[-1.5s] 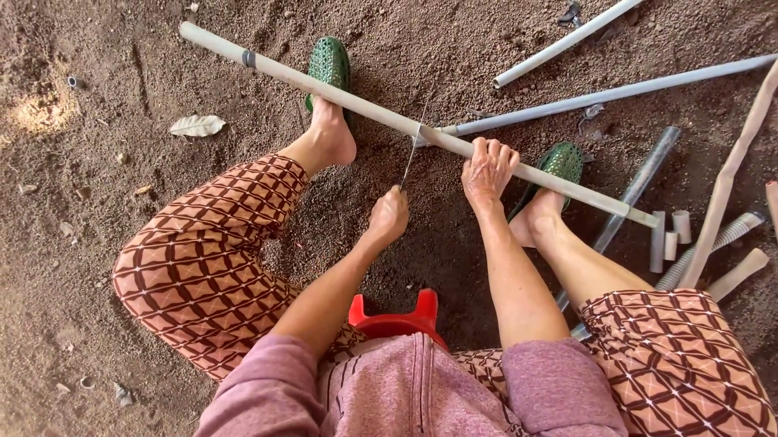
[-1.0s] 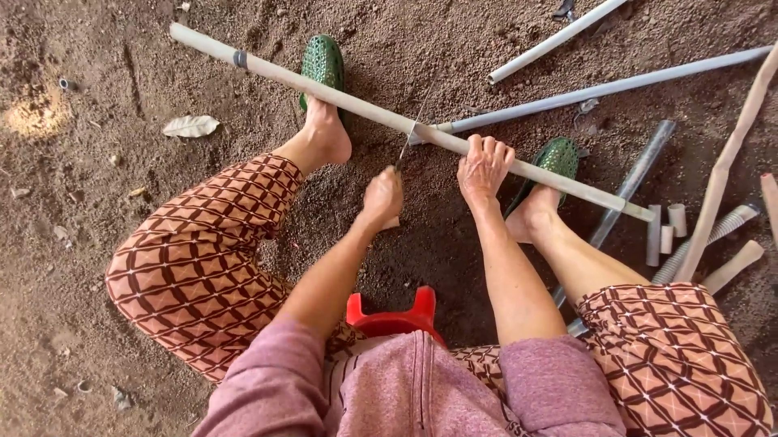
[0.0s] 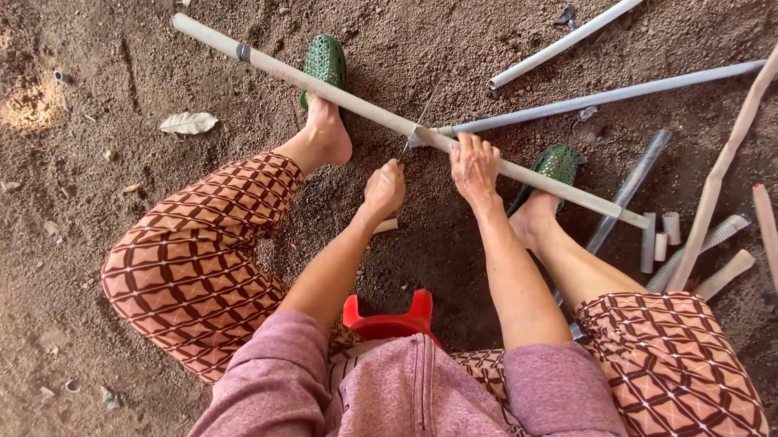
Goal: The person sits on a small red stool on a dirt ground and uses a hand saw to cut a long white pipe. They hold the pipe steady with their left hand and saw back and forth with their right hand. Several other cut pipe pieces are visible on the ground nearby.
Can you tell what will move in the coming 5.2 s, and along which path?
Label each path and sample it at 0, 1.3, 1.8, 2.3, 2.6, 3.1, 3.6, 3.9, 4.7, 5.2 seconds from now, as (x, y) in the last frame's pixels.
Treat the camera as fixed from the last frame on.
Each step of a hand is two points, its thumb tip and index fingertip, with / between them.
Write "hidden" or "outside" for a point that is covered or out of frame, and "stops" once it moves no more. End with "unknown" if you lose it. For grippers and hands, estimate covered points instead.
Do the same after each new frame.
thin hand saw: (418, 121) (414, 127) (422, 136) (412, 124) (413, 122) (412, 123) (415, 117) (407, 137) (415, 124) (414, 126)
left hand: (402, 167)/(397, 172) (397, 174)/(400, 182) (403, 181)/(403, 189) (397, 168)/(395, 176) (397, 163)/(396, 173) (396, 163)/(396, 176) (399, 160)/(397, 170) (398, 195)/(394, 206) (400, 176)/(400, 187) (400, 174)/(398, 184)
right hand: (454, 143)/(457, 138) (451, 159)/(457, 148) stops

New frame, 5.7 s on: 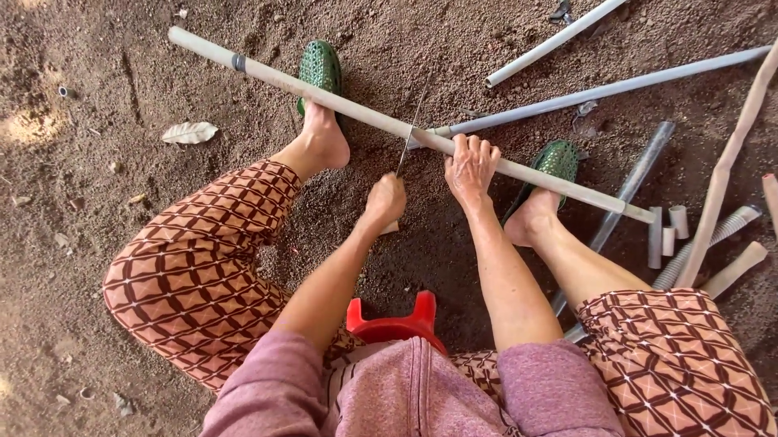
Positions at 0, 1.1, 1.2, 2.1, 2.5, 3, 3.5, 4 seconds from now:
thin hand saw: (411, 131) (408, 148) (410, 141) (406, 151) stops
left hand: (399, 181)/(401, 193) (398, 198)/(398, 211) (400, 191)/(399, 201) (400, 206)/(399, 218) (399, 215)/(396, 217) (402, 203)/(399, 214) (399, 197)/(400, 210) (397, 208)/(397, 213)

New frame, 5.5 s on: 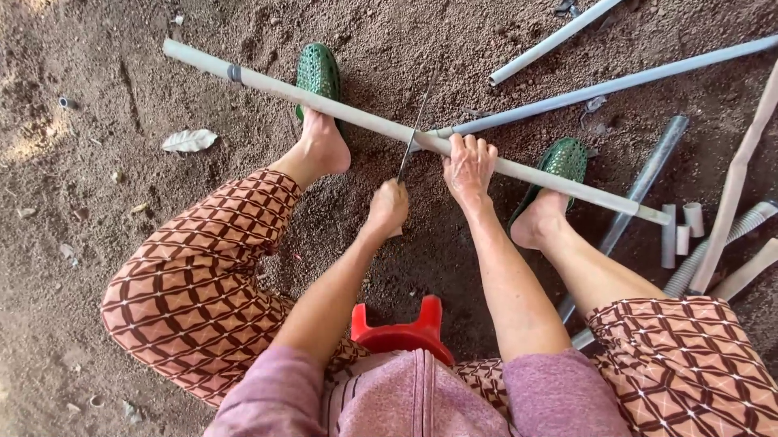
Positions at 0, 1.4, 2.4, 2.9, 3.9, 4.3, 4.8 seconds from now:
long white pipe: (417, 137) (423, 140) (432, 145) stops
thin hand saw: (413, 136) (413, 153) (417, 133) stops

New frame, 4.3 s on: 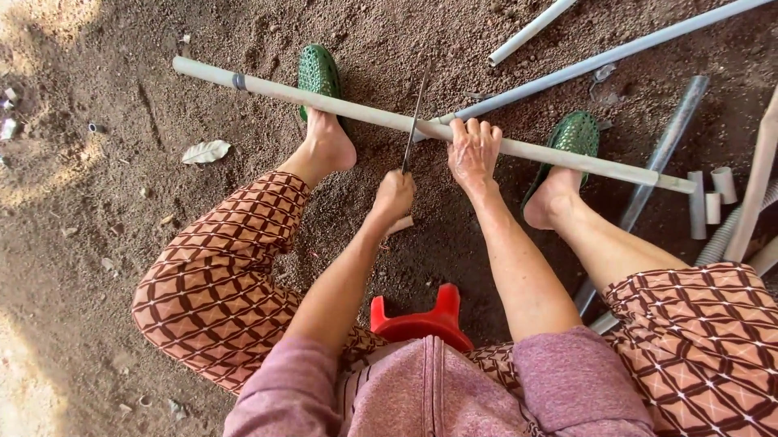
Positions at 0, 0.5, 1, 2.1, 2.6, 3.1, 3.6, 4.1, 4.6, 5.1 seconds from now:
thin hand saw: (415, 124) (415, 119) (416, 114) (413, 135) (412, 139) (412, 142) (413, 144) (412, 140) (415, 119) (418, 118)
left hand: (407, 176)/(415, 193) (407, 167)/(409, 185) (408, 163)/(413, 181) (415, 192)/(421, 208) (407, 196)/(417, 211) (407, 199)/(410, 215) (409, 203)/(413, 221) (406, 196)/(413, 214) (408, 164)/(400, 171) (402, 169)/(405, 178)

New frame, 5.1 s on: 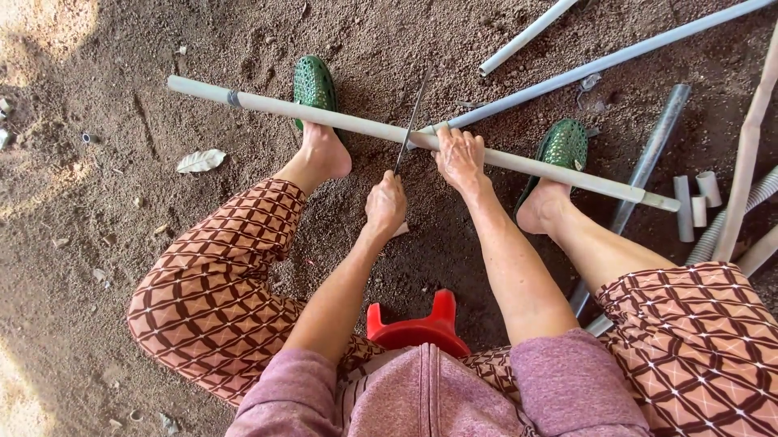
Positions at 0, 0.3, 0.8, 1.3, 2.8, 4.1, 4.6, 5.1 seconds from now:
thin hand saw: (410, 127) (406, 142) (407, 142) (405, 144) (408, 134) (406, 150) (404, 157) (404, 157)
left hand: (394, 176)/(398, 186) (401, 204)/(403, 209) (400, 201)/(402, 208) (404, 201)/(406, 210) (400, 188)/(400, 192) (405, 210)/(406, 216) (406, 228)/(406, 227) (402, 214)/(408, 226)

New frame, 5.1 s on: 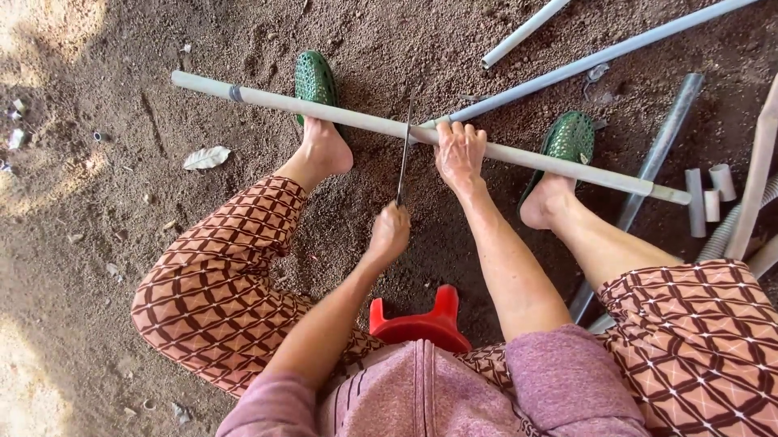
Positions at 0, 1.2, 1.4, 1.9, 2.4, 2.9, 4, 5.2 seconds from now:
thin hand saw: (405, 151) (407, 131) (404, 151) (404, 143) (406, 138) (408, 131) (408, 135) (405, 145)
left hand: (402, 208)/(409, 221) (402, 184)/(405, 194) (403, 211)/(406, 220) (400, 196)/(406, 206) (397, 193)/(401, 202) (400, 182)/(401, 191) (401, 188)/(405, 197) (400, 200)/(408, 213)

